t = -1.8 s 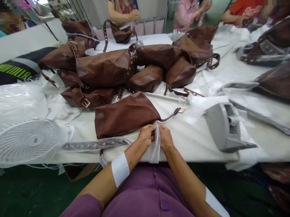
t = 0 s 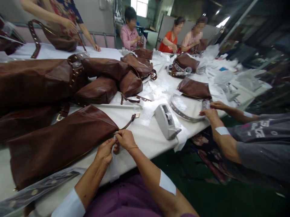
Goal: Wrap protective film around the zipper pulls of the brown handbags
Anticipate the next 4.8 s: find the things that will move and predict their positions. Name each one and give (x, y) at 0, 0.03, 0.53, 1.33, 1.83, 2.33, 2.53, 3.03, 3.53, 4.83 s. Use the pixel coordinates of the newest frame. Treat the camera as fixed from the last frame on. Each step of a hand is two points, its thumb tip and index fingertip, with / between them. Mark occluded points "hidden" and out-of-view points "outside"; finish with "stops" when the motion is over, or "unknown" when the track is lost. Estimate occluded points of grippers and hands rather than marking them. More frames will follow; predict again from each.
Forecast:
small piece of clear tape: hidden hidden hidden hidden (177, 124) (180, 131) (180, 131) (167, 146) (110, 139) (115, 142)
left hand: (119, 138)/(116, 141) (118, 139)/(115, 141) (116, 140)/(113, 141) (116, 140)/(113, 141) (116, 140)/(113, 141) (117, 140)/(114, 141) (117, 141)/(114, 141) (116, 139)/(113, 141) (113, 140)/(113, 141) (113, 145)/(114, 144)
right hand: (117, 136)/(116, 139) (120, 134)/(119, 137) (174, 118)/(174, 118) (171, 121)/(174, 120) (178, 122)/(181, 121) (180, 132)/(184, 134) (179, 133)/(184, 134) (166, 146)/(170, 147) (111, 138)/(114, 140) (116, 142)/(118, 144)

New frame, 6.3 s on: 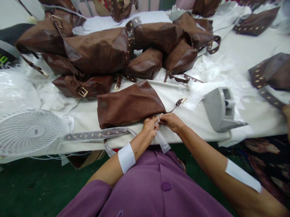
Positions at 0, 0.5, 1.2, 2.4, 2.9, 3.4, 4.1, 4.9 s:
translucent protective film strip: (161, 136) (172, 135) (174, 134) (165, 117) (165, 119) (170, 125) (178, 135) (171, 130)
left hand: (160, 117)/(157, 118) (165, 118)/(160, 116) (157, 119)/(155, 121) (165, 112)/(163, 115) unknown
right hand: (157, 117)/(160, 119) (159, 116)/(160, 116) (160, 117)/(160, 117) (163, 118)/(162, 120) (164, 121)/(162, 119) unknown

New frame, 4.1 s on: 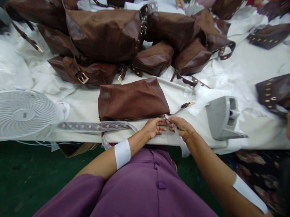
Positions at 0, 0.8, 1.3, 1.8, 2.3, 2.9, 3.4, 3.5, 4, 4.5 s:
translucent protective film strip: (179, 139) (173, 133) (168, 121) (172, 120) (176, 141) (176, 143) stops
left hand: (165, 120)/(167, 121) (165, 123)/(163, 124) (170, 116)/(172, 118) (163, 121)/(167, 117) (167, 125)/(169, 121) (166, 123)/(165, 124) (168, 125)/(165, 127) (168, 124)/(165, 127) (167, 126)/(165, 126) (168, 123)/(165, 125)
right hand: (168, 120)/(169, 120) (168, 118)/(168, 121) (171, 120)/(169, 121) (171, 122)/(174, 118) (169, 122)/(170, 123) (168, 123)/(170, 123) (167, 123)/(165, 122) (167, 124)/(165, 121) (169, 123)/(170, 123) (171, 122)/(170, 121)

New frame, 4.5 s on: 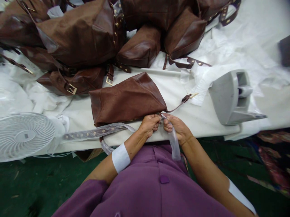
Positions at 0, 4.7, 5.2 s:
brown leather handbag with studded strap: (78, 34) (79, 39) (97, 46)
left hand: (163, 118)/(159, 120) (31, 17)/(31, 13) (83, 29)/(82, 26)

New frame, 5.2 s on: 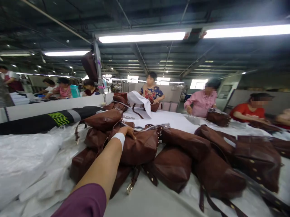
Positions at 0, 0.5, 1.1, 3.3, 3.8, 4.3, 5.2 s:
brown leather handbag with studded strap: (136, 145) (139, 169) outside hidden hidden outside outside
left hand: (135, 139)/(134, 134) (139, 160)/(139, 160) unknown

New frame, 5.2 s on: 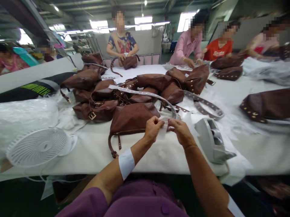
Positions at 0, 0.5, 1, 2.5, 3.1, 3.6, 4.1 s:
translucent protective film strip: (165, 125) (145, 143) (145, 142) (135, 150) (118, 156) (119, 154) (121, 154)
left hand: (164, 122)/(161, 124) (139, 146)/(137, 140) unknown
right hand: (171, 119)/(168, 118) (145, 140)/(146, 142) (145, 137)/(149, 139) (128, 142)/(132, 144) (115, 146)/(119, 148) (115, 140)/(118, 145) (112, 139)/(114, 141)

